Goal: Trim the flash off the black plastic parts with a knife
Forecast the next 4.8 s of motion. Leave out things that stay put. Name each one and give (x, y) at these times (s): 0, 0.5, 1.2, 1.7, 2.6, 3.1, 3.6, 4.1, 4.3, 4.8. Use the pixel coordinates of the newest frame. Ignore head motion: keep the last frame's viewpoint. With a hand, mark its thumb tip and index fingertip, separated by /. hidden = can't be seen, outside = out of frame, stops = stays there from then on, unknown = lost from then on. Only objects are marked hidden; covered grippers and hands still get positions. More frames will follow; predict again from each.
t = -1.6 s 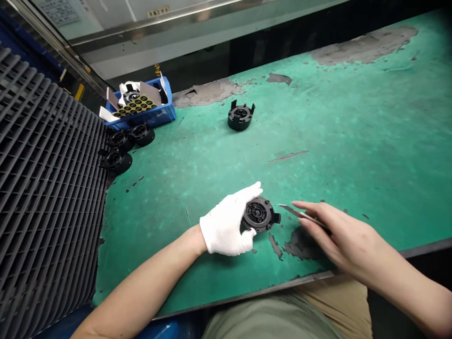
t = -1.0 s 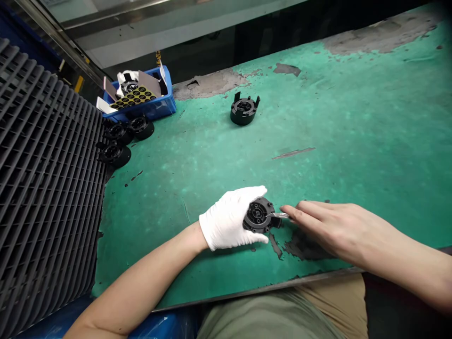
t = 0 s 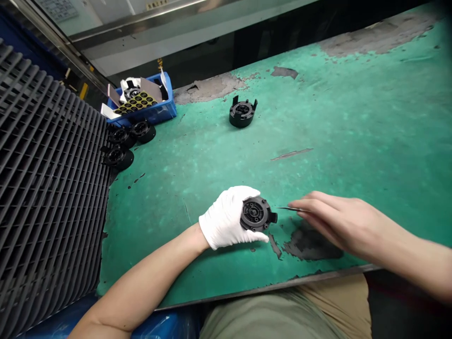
utility knife with cream handle: (299, 211) (286, 232) (306, 215) (290, 230) (288, 227) (292, 236) (285, 233) (285, 231) (282, 221) (282, 228)
round black plastic part with prongs: (255, 214) (256, 219) (259, 215) (262, 221) (262, 220) (257, 219) (257, 220) (257, 220) stops
left hand: (269, 251)/(259, 194) (281, 260)/(257, 212) (272, 251)/(264, 195) (267, 251)/(275, 198) (266, 248)/(271, 202) (278, 260)/(258, 209) (277, 262)/(259, 206) (277, 261)/(261, 207) (277, 254)/(254, 210) (273, 248)/(250, 203)
right hand: (301, 216)/(286, 211) (309, 240)/(280, 219) (318, 228)/(291, 207) (307, 233)/(279, 222) (306, 226)/(284, 221) (299, 244)/(284, 225) (314, 242)/(282, 226) (318, 247)/(281, 225) (313, 235)/(285, 216) (288, 238)/(281, 218)

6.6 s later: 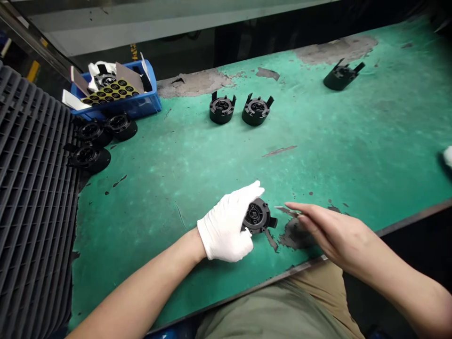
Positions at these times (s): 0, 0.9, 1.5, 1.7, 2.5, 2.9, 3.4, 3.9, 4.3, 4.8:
utility knife with cream handle: (297, 215) (276, 218) (286, 213) (303, 201) (288, 193) (293, 194) (298, 204) (298, 200) (288, 196) (290, 208)
round black plastic part with prongs: (256, 216) (255, 216) (256, 217) (255, 216) (249, 209) (246, 201) (242, 211) (252, 200) (246, 202) (254, 201)
left hand: (244, 234)/(263, 187) (264, 239)/(268, 191) (266, 245)/(263, 190) (251, 213)/(243, 174) (259, 239)/(251, 184) (233, 204)/(227, 174) (232, 190)/(229, 189) (240, 195)/(233, 206) (255, 219)/(247, 182) (258, 230)/(242, 176)
right hand: (300, 221)/(282, 208) (301, 218)/(273, 216) (287, 211)/(293, 216) (292, 205)/(292, 205) (283, 196)/(274, 182) (287, 197)/(278, 185) (279, 207)/(271, 196) (276, 196)/(271, 197) (279, 195)/(267, 189) (271, 194)/(252, 195)

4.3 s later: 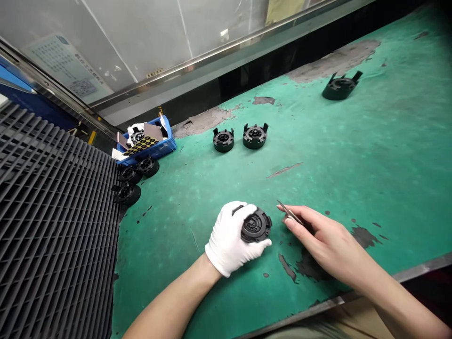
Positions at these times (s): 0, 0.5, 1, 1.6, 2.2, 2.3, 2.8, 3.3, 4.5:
utility knife with cream handle: (297, 218) (292, 232) (308, 239) (288, 259) (284, 257) (282, 254) (284, 248) (282, 251) (288, 236)
round black plastic part with prongs: (255, 226) (260, 225) (258, 246) (260, 249) (259, 255) (259, 254) (258, 255) (257, 257) (262, 246)
left hand: (268, 244)/(253, 205) (271, 257)/(246, 200) (265, 263)/(265, 217) (268, 272)/(272, 237) (269, 270)/(259, 260) (269, 270)/(259, 258) (270, 273)/(260, 258) (272, 274)/(258, 259) (285, 278)/(262, 239)
right hand: (285, 218)/(276, 211) (268, 219)/(258, 219) (307, 244)/(294, 243) (322, 273)/(283, 250) (318, 274)/(280, 250) (312, 262)/(281, 252) (291, 246)/(306, 266) (304, 252)/(309, 270) (283, 230)/(270, 239)

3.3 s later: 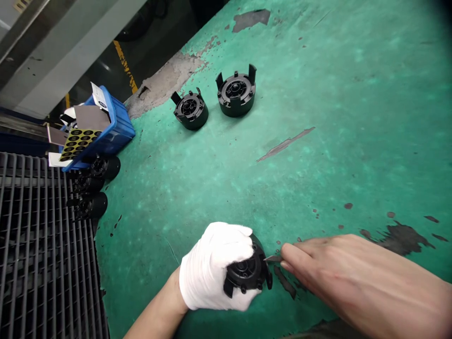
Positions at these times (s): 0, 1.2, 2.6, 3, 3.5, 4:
utility knife with cream handle: (278, 258) (283, 267) (279, 261) (277, 260) (281, 264) (291, 320)
round black plastic part with prongs: (246, 266) (249, 262) (259, 277) (260, 274) (264, 269) (264, 264)
left hand: (265, 286)/(246, 275) (281, 293)/(254, 239) (257, 279)/(241, 241) (250, 271)/(252, 230) (247, 253)/(262, 232) (246, 247)/(257, 229)
right hand: (307, 260)/(313, 290) (273, 267)/(258, 259) (319, 290)/(271, 262) (322, 287)/(270, 264) (328, 288)/(276, 271) (331, 328)/(285, 306)

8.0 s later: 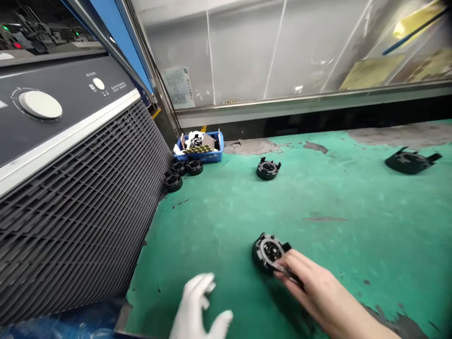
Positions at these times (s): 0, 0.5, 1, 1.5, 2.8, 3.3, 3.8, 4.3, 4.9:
utility knife with cream handle: (291, 277) (355, 288) (315, 276) (314, 281) (313, 282) (310, 281) (313, 284) (314, 277) (313, 284)
round black plastic part with prongs: (270, 253) (295, 271) (295, 282) (295, 281) (297, 278) stops
right hand: (287, 267)/(279, 268) (349, 292)/(329, 272) (334, 277)/(314, 274) (336, 283)/(312, 281) (331, 307)/(315, 288) (346, 316)/(311, 283) (354, 299)/(315, 281) (369, 310)/(308, 270) outside/(315, 279)

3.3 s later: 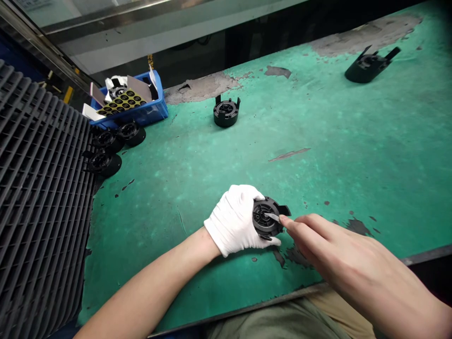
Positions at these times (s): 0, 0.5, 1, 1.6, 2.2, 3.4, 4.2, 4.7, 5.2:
utility knife with cream handle: (278, 219) (281, 222) (281, 216) (281, 221) (281, 220) (292, 219) (304, 207) (304, 203) (296, 214)
left hand: (281, 251)/(265, 212) (281, 244)/(266, 205) (270, 238)/(266, 212) (274, 234)/(266, 214) (274, 234)/(267, 213) (267, 242)/(277, 194) (276, 258)/(278, 195) (276, 255)/(274, 196) (274, 257)/(278, 197)
right hand: (311, 240)/(279, 222) (318, 224)/(283, 219) (331, 228)/(276, 211) (336, 249)/(282, 217) (335, 252)/(286, 224) (313, 226)/(291, 218) (304, 209)/(282, 223) (301, 205)/(284, 219) (293, 214)/(285, 218)

